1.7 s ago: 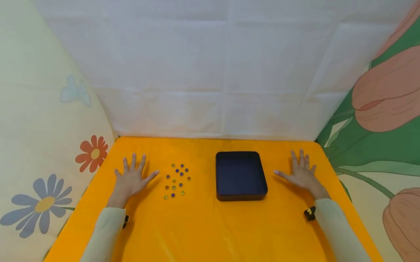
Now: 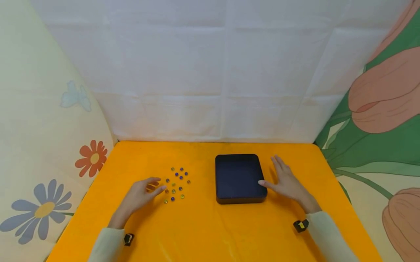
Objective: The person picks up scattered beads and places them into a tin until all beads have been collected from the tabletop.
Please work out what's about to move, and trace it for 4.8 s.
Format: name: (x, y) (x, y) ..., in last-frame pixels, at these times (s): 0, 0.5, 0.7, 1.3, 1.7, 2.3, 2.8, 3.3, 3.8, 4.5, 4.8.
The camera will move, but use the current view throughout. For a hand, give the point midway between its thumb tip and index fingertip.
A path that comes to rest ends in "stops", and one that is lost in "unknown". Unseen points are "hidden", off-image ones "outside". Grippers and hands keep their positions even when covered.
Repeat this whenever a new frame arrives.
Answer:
green glass bead: (166, 202) (166, 202) (166, 202) (166, 202) (166, 202) (166, 202) (165, 201) (166, 201) (167, 201) (171, 196) (175, 190)
left hand: (157, 183) (157, 187) (156, 188) (158, 194) (159, 196) (159, 199) (159, 203) (160, 203) (161, 203) (164, 196) (169, 191)
right hand: (260, 169) (254, 174) (251, 175) unknown

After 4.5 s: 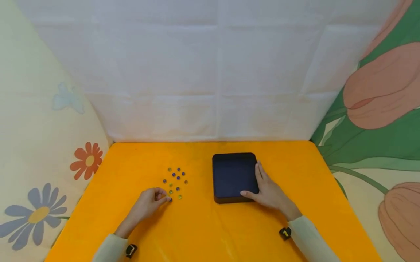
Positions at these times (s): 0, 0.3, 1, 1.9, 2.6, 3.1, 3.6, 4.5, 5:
green glass bead: (169, 196) (173, 191) (183, 181) (193, 177) (202, 172) (208, 168) (216, 166) (230, 162) (241, 159)
left hand: (161, 197) (167, 191) (177, 182) (187, 178) (196, 172) (202, 168) (209, 166) (221, 163) (230, 160)

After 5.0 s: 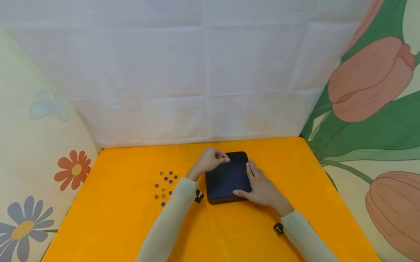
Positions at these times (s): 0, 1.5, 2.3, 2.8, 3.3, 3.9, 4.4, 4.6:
green glass bead: (228, 158) (235, 154) (230, 176) stops
left hand: (222, 161) (231, 159) (232, 158) (232, 159) (226, 162) (214, 168) (205, 174) (201, 176)

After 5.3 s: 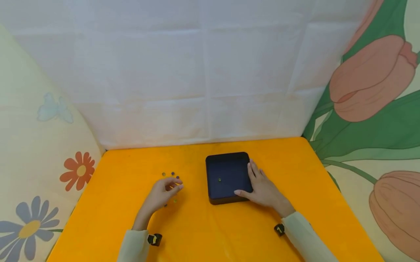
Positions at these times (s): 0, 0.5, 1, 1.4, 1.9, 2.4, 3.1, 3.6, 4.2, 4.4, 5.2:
blue glass bead: (165, 205) (165, 205) (165, 205) (165, 205) (165, 205) (165, 205) (165, 205) (164, 205) (165, 206) (166, 204) (175, 195)
left hand: (176, 186) (162, 195) (160, 203) (159, 205) (159, 206) (159, 206) (158, 207) (158, 207) (159, 208) (161, 206) (169, 197)

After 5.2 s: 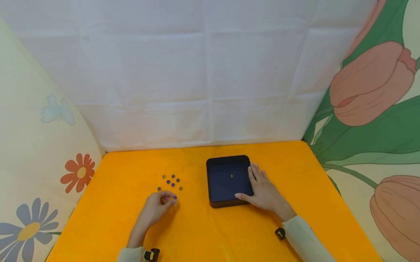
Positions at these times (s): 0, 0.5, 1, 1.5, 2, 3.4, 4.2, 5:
blue glass bead: (175, 197) (183, 191) (191, 182) (198, 176) (205, 174) (227, 160) (236, 158) (240, 158)
left hand: (169, 199) (176, 193) (185, 185) (192, 179) (200, 176) (221, 163) (230, 160) (234, 161)

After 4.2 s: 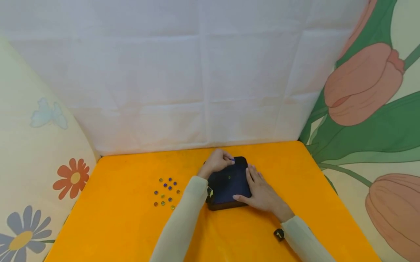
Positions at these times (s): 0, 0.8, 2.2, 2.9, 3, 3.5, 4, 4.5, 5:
blue glass bead: (233, 159) (237, 159) hidden hidden hidden hidden (221, 175) stops
left hand: (227, 161) (232, 162) (229, 160) (228, 166) (228, 167) (218, 172) (202, 176) (185, 187) (173, 202)

